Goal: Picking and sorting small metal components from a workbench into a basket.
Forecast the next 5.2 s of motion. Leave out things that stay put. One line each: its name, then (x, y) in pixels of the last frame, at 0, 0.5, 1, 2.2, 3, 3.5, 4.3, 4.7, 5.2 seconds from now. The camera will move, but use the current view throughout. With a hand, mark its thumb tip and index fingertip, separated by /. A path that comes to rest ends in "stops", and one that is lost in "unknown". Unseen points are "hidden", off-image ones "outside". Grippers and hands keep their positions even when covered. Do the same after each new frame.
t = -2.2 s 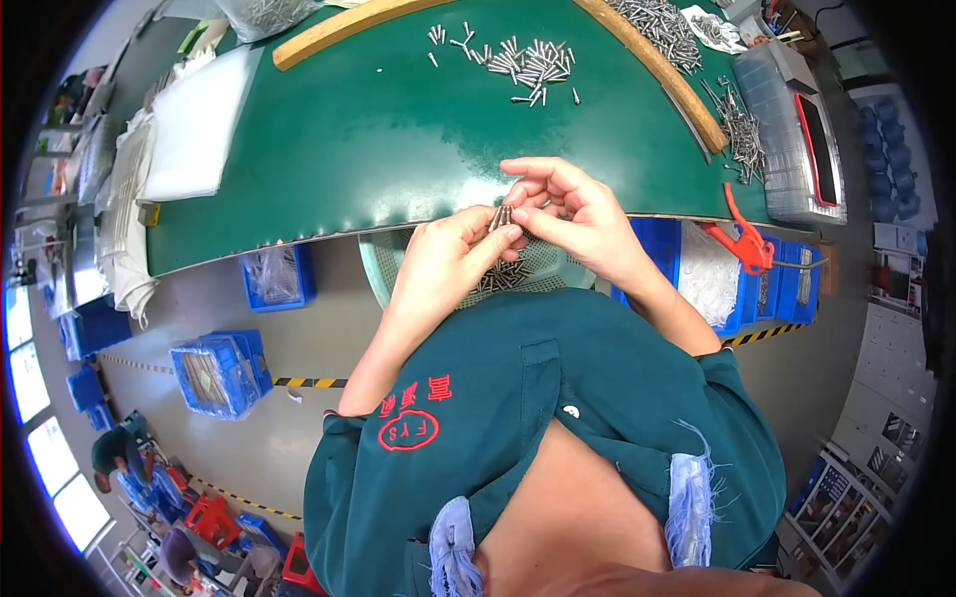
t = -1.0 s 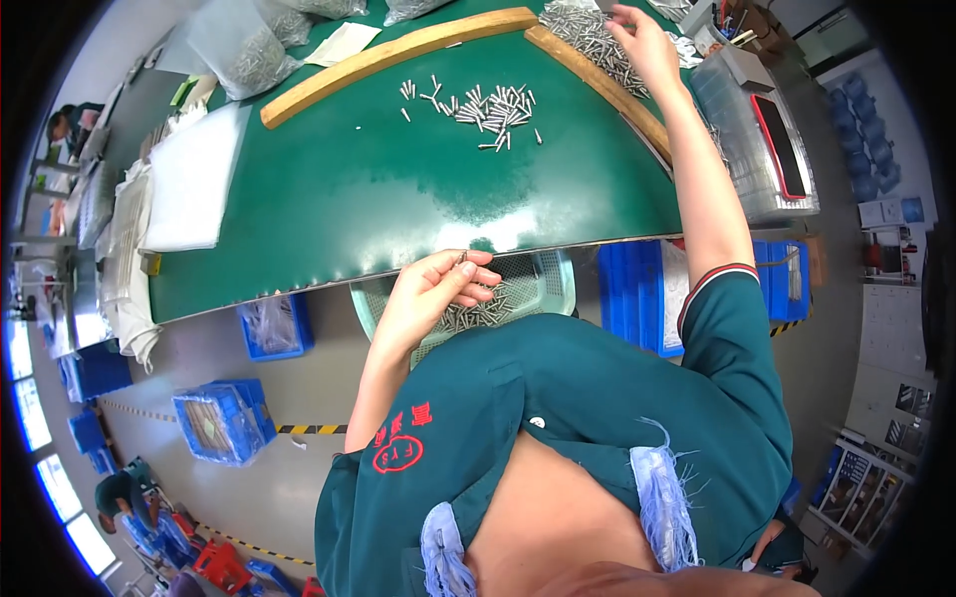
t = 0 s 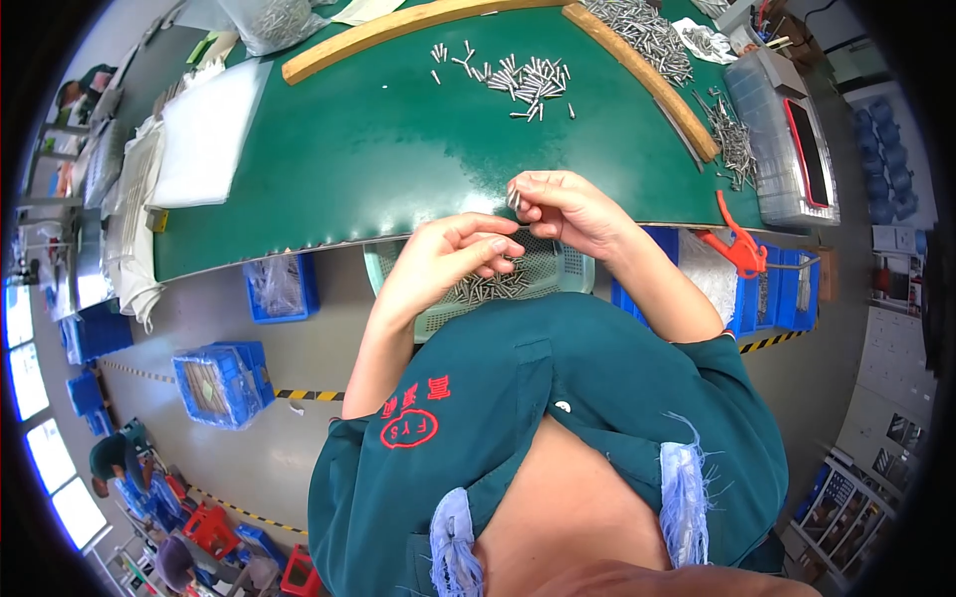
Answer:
loose pile of small metal pins: (527, 81) (527, 81) (520, 81) (526, 107) (516, 109) stops
bunch of small metal pins: hidden hidden hidden hidden (518, 149) (499, 181) (511, 180) (510, 188) (491, 186)
left hand: (498, 236)/(511, 227) (425, 172)/(433, 161) (453, 61)/(463, 40) (517, 136)/(519, 123) (506, 166)/(499, 148) (494, 198)/(482, 179) (455, 131)/(466, 115) (442, 165)/(433, 152) (472, 200)/(466, 187)
right hand: (516, 179)/(520, 199) (503, 249)/(491, 243) (529, 89)/(536, 48) (550, 152)/(548, 138) (536, 157)/(542, 149) (519, 192)/(529, 181) (514, 191)/(516, 174) (511, 199)/(513, 182) (499, 201)/(497, 174)

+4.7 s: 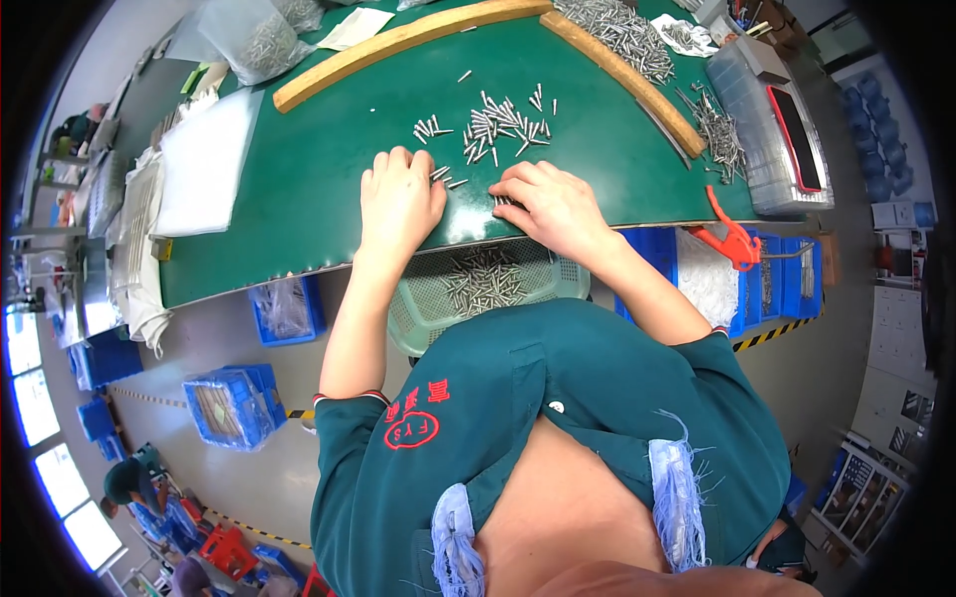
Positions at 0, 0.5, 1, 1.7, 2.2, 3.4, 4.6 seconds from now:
bunch of small metal pins: (500, 201) (482, 201) (493, 198) (484, 201) (492, 202) (511, 238) (505, 237)
left hand: (433, 183)/(424, 171) (464, 215)/(457, 203) (463, 196)/(470, 184) (462, 210)/(457, 199) (459, 186)/(452, 175) (507, 243)/(528, 245) (501, 244)/(522, 244)
right hand: (502, 212)/(503, 195) (491, 215)/(487, 189) (510, 217)/(506, 186) (486, 210)/(488, 193) (490, 208)/(489, 193) (528, 240)/(511, 219) (522, 243)/(511, 227)

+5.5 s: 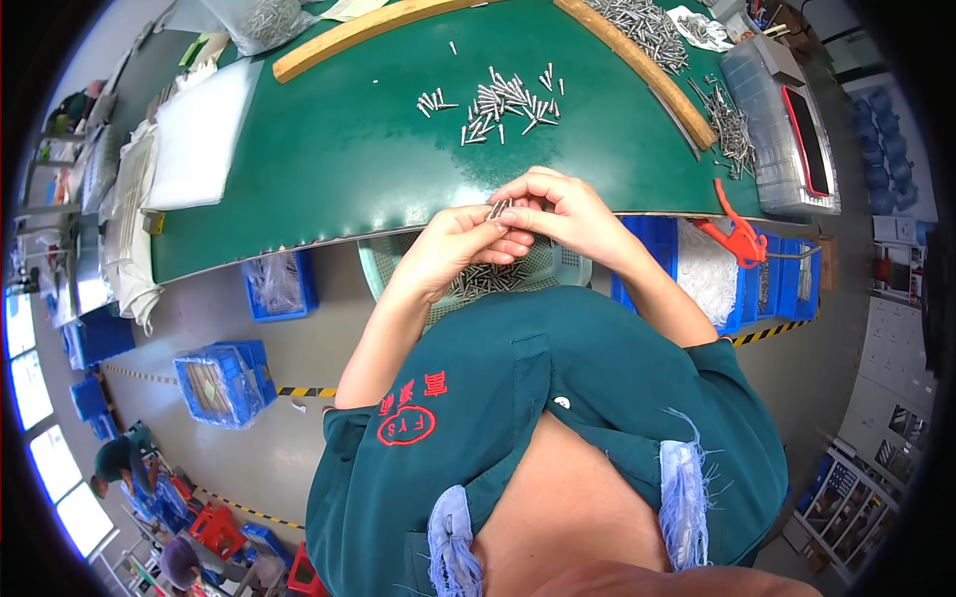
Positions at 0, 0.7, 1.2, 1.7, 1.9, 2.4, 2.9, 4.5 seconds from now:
bunch of small metal pins: (500, 210) (523, 200) hidden hidden hidden hidden hidden hidden
bunch of small metal pins: hidden hidden hidden (489, 144) (496, 162) (502, 169) (498, 170) (507, 172)
left hand: (502, 216)/(519, 222) (472, 222)/(490, 212) (437, 188)/(448, 172) (489, 154)/(473, 134) (482, 171)/(479, 155) (473, 183)/(477, 172) (481, 173)/(490, 163) (498, 183)/(498, 168)
right hand: (507, 216)/(499, 200) (523, 177)/(513, 193) (495, 232)/(483, 229) (520, 162)/(520, 144) (516, 177)/(517, 159) (521, 190)/(533, 181) (517, 174)/(520, 159) (527, 175)/(525, 162)

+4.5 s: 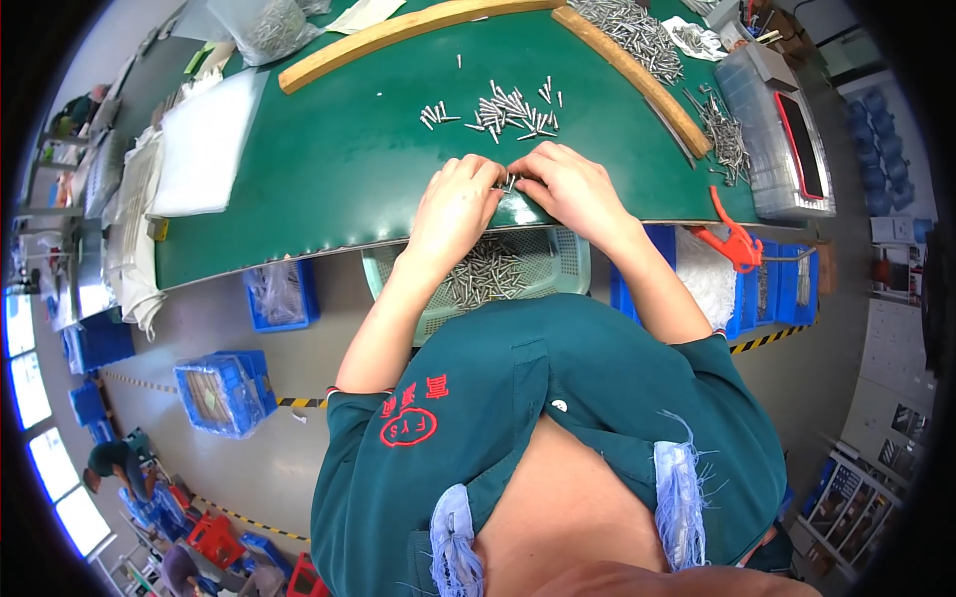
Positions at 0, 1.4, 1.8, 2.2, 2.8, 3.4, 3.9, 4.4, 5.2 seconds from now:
bunch of small metal pins: (506, 184) (496, 198) (502, 201) (523, 225) (519, 236) (511, 236) (499, 225) stops
left hand: (498, 194)/(498, 180) (476, 209)/(474, 198) (483, 215)/(485, 203) (505, 230)/(527, 235) (515, 240)/(533, 238) (513, 242)/(528, 249) (504, 231)/(517, 228) (494, 226)/(508, 226) (501, 233)/(509, 236)
right hand: (526, 186)/(524, 173) (497, 214)/(504, 184) (504, 211)/(505, 190) (527, 234)/(522, 217) (534, 243)/(514, 208) (532, 243)/(513, 201) (547, 205)/(528, 184) (527, 222)/(511, 207) (510, 229)/(502, 217)

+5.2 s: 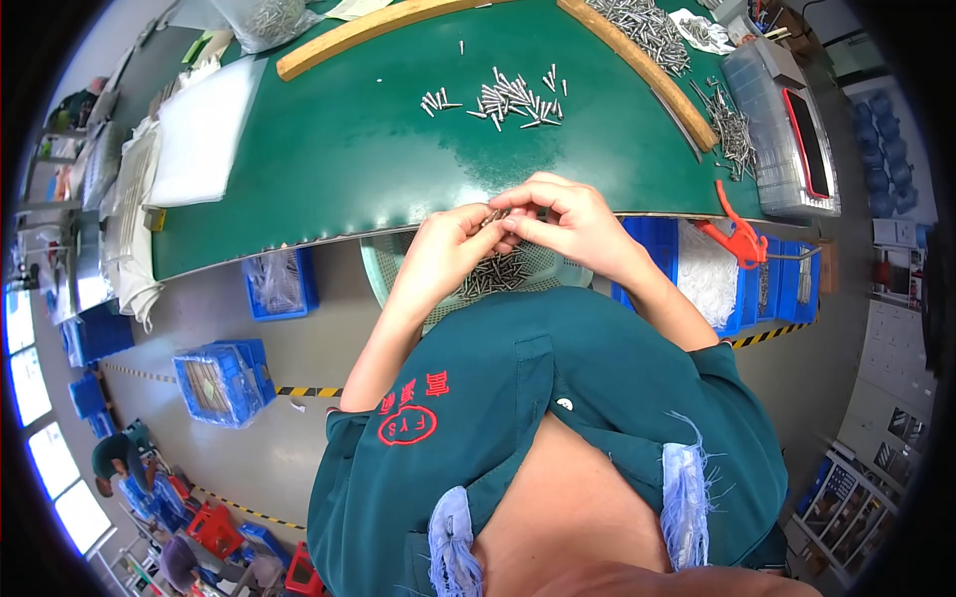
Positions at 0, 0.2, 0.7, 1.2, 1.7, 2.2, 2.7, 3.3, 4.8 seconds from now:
bunch of small metal pins: (497, 216) (493, 222) (513, 248) hidden hidden hidden hidden hidden hidden
bunch of small metal pins: hidden hidden hidden hidden hidden (452, 137) (464, 163) (492, 177) (521, 202)
left hand: (503, 223)/(512, 225) (508, 230)/(505, 228) (487, 247)/(492, 238) (446, 235)/(452, 228) (409, 122)/(416, 104) (438, 141)/(441, 126) (460, 178)/(445, 166) (476, 187)/(470, 171) (500, 222)/(522, 229)
right hand: (513, 219)/(505, 206) (509, 220)/(504, 209) (515, 237)/(499, 231) (648, 28)/(649, 24) (549, 151)/(543, 135) (476, 143)/(465, 121) (496, 189)/(485, 167) (506, 193)/(506, 169) (517, 214)/(518, 194)

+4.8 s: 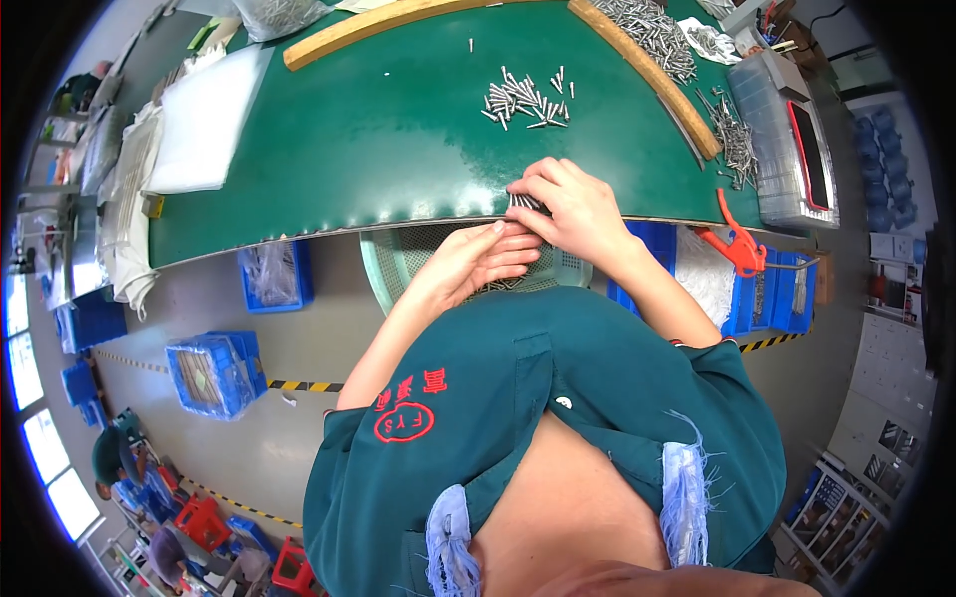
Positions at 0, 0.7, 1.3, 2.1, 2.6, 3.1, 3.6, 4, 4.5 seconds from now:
bunch of small metal pins: (523, 201) (517, 223) (511, 214) (505, 206) (504, 200) (498, 211) stops
left hand: (501, 220)/(522, 229) (520, 229)/(536, 235) (514, 222)/(523, 225) (507, 214)/(513, 216) (501, 211)/(510, 203) (503, 221)/(512, 230) (502, 222)/(511, 227) stops
right hand: (518, 213)/(520, 193) (543, 223)/(521, 188) (535, 224)/(519, 200) (528, 208)/(514, 195) (538, 189)/(519, 190) (528, 218)/(514, 200) (530, 223)/(521, 179) (530, 219)/(527, 169) (535, 195)/(515, 181)

